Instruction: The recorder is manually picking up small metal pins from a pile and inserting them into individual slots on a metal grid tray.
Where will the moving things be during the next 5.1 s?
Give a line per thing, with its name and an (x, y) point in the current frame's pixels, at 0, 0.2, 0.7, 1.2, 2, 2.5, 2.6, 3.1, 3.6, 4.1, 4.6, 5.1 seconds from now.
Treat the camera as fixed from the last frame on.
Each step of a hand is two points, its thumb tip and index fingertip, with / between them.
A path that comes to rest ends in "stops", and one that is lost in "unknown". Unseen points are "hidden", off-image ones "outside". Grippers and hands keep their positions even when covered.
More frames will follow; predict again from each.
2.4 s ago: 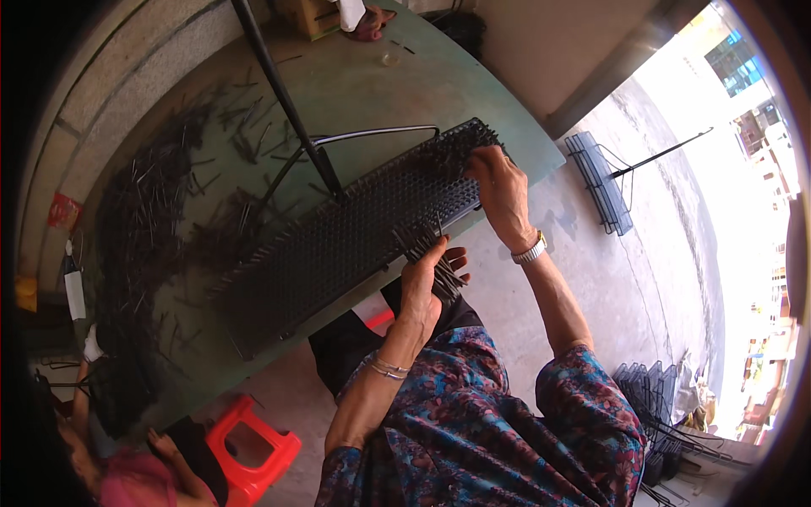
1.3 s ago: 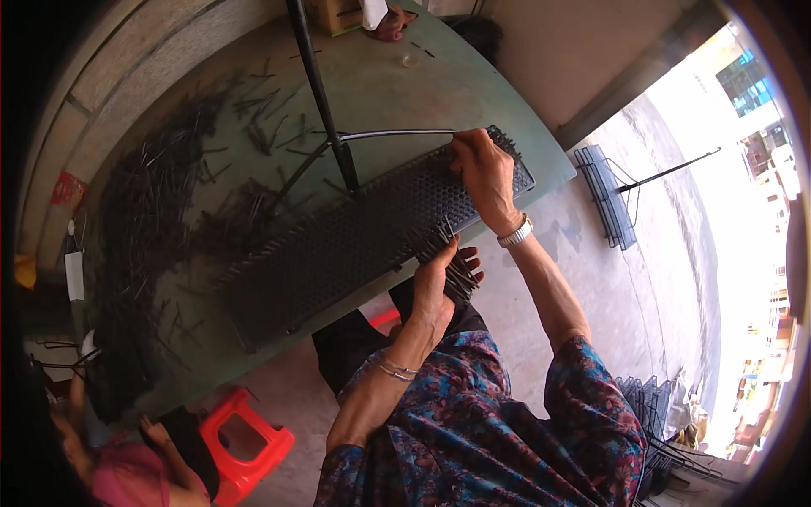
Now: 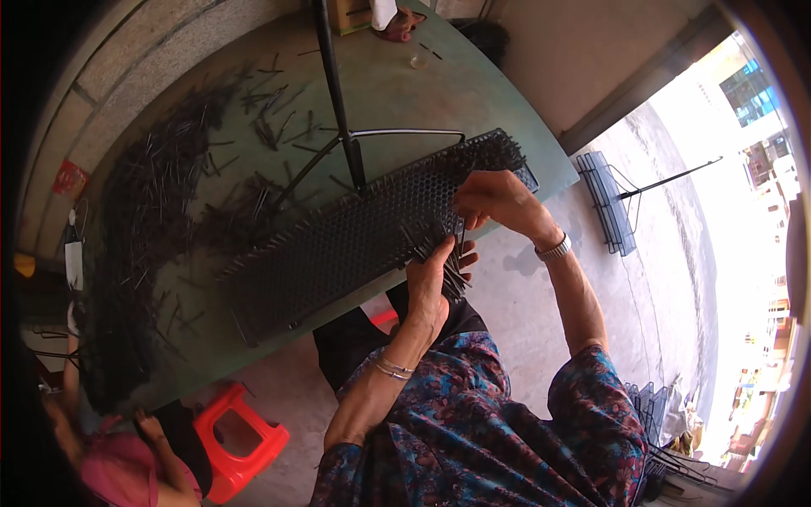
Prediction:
left hand: (453, 236)/(457, 234) (455, 236)/(458, 235) (454, 242)/(462, 240) (456, 241)/(464, 237) (456, 238)/(462, 236) (455, 240)/(461, 239) (455, 241)/(460, 241) (457, 238)/(462, 240) (466, 243)/(469, 247) (454, 237)/(462, 239) stops
right hand: (463, 195)/(462, 201) (479, 158)/(475, 160) (476, 149)/(475, 148) (466, 155)/(461, 151) (457, 172)/(457, 158) (485, 170)/(483, 168) (481, 154)/(481, 150) (459, 168)/(461, 156) (465, 213)/(463, 215) (493, 175)/(491, 173) (487, 160)/(487, 157) (461, 170)/(457, 164)

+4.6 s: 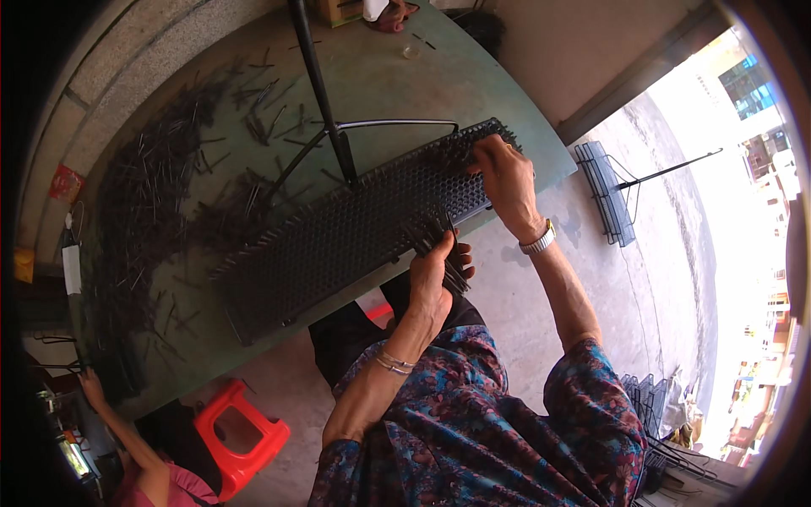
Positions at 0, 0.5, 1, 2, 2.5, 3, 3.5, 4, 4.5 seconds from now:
left hand: (448, 233)/(456, 233) (451, 231)/(457, 234) (452, 231)/(457, 232) (456, 232)/(460, 231) (458, 237)/(460, 239) (462, 239)/(463, 242) stops
right hand: (480, 150)/(480, 147) (453, 161)/(450, 155) (460, 166)/(457, 154) (468, 206)/(467, 211) (490, 156)/(489, 154) (475, 170)/(475, 165) (470, 175)/(469, 164) (467, 195)/(465, 188) (464, 205)/(463, 212)

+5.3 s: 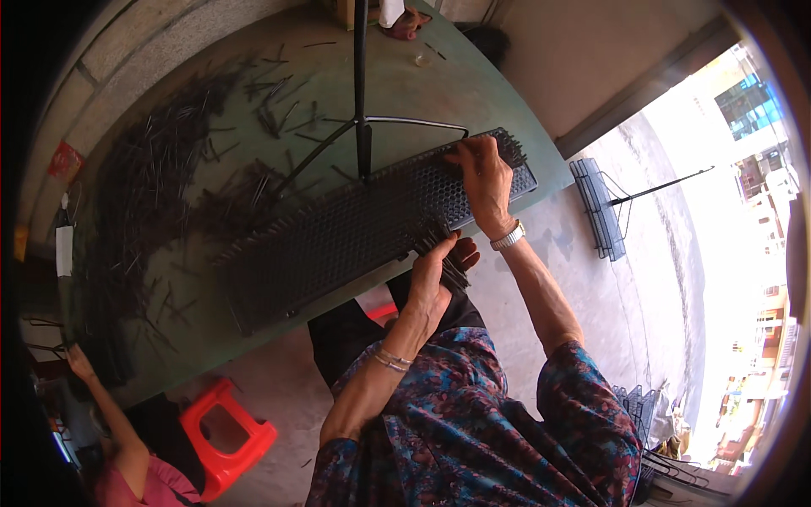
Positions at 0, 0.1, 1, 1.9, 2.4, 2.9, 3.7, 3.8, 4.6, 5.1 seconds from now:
bundle of dark metal pins: (441, 255) (439, 255) (422, 261) (419, 265) (427, 263) stops
left hand: (451, 235)/(458, 233) (449, 235)/(457, 233) (437, 239)/(443, 240) (440, 247)/(445, 251) (439, 245)/(446, 246) (438, 247)/(444, 250) (444, 239)/(449, 241) (443, 238)/(447, 240) (451, 242)/(454, 242) (449, 242)/(454, 244)
right hand: (463, 148)/(469, 144) (462, 148)/(468, 144) (448, 184)/(450, 180) (455, 219)/(451, 221) (479, 157)/(481, 154) (460, 162)/(460, 155) (467, 164)/(464, 153) (464, 176)/(463, 166) (457, 213)/(456, 215) (452, 223)/(449, 223)

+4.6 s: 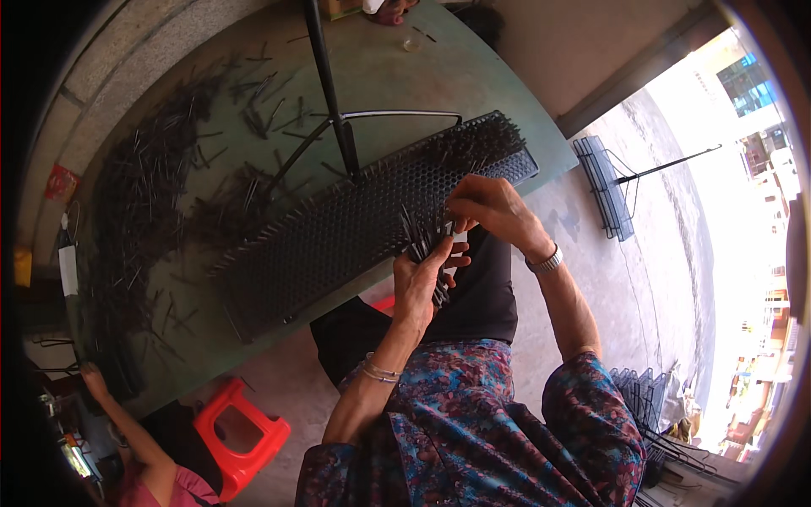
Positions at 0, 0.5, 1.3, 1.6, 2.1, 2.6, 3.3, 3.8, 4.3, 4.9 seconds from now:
dark metal pin: hidden hidden (451, 236) (459, 211) hidden hidden hidden hidden hidden hidden
right hand: (454, 205)/(453, 206) (450, 216)/(446, 216) (455, 213)/(452, 218) (483, 178)/(477, 181) (486, 147)/(486, 144) (485, 147)/(485, 143) (478, 149)/(474, 143) (468, 156)/(466, 144) (468, 157)/(466, 149) (461, 155)/(460, 148)

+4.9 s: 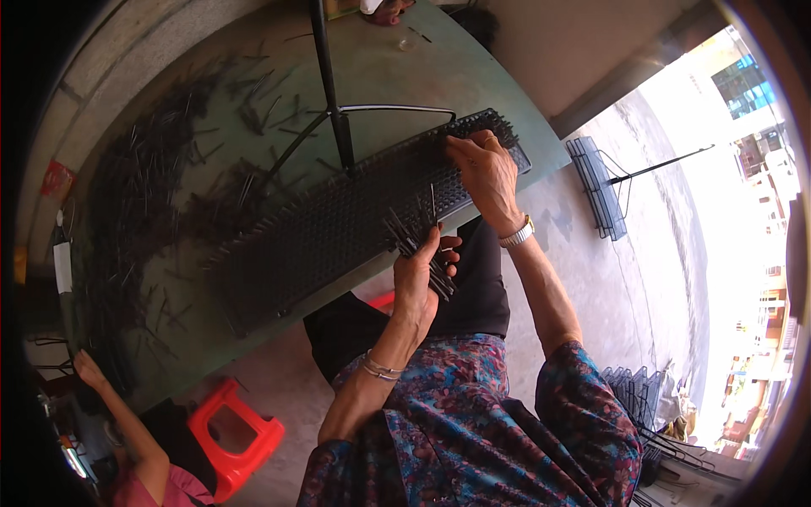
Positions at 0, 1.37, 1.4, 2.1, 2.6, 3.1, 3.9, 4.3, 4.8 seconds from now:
bundle of dark metal pins: (419, 250) (418, 250) (417, 251) (414, 257) (422, 257) (418, 258) (403, 257) stops
left hand: (435, 227)/(440, 225) (435, 225)/(440, 224) (435, 225)/(441, 224) (431, 239)/(440, 248) (427, 235)/(438, 234) (424, 234)/(438, 237) (415, 231)/(423, 229) (417, 232)/(424, 230) (425, 237)/(434, 238)
right hand: (454, 151)/(453, 145) (442, 214)/(445, 211) (441, 218)/(443, 217) (450, 196)/(445, 199) (453, 139)/(455, 133) (435, 142)/(436, 135) (428, 131)/(431, 128) (422, 140)/(440, 133) (433, 212)/(430, 216)

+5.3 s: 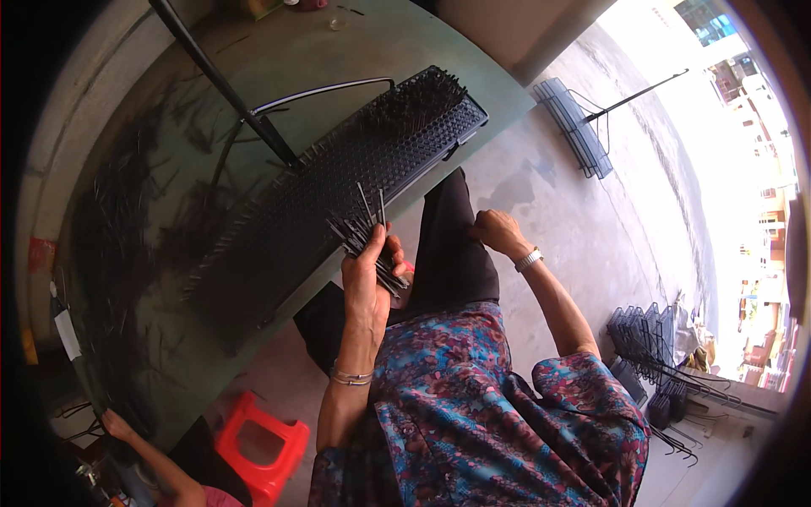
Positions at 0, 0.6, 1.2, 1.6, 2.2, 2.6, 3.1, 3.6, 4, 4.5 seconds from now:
right hand: (472, 228)/(481, 231) (474, 240)/(477, 237) (518, 188)/(507, 191) (401, 202)/(397, 205) (413, 121)/(413, 119) (398, 113)/(400, 108) (368, 118)/(367, 110) (376, 116)/(379, 108) (381, 116)/(389, 100) (386, 191)/(388, 193)

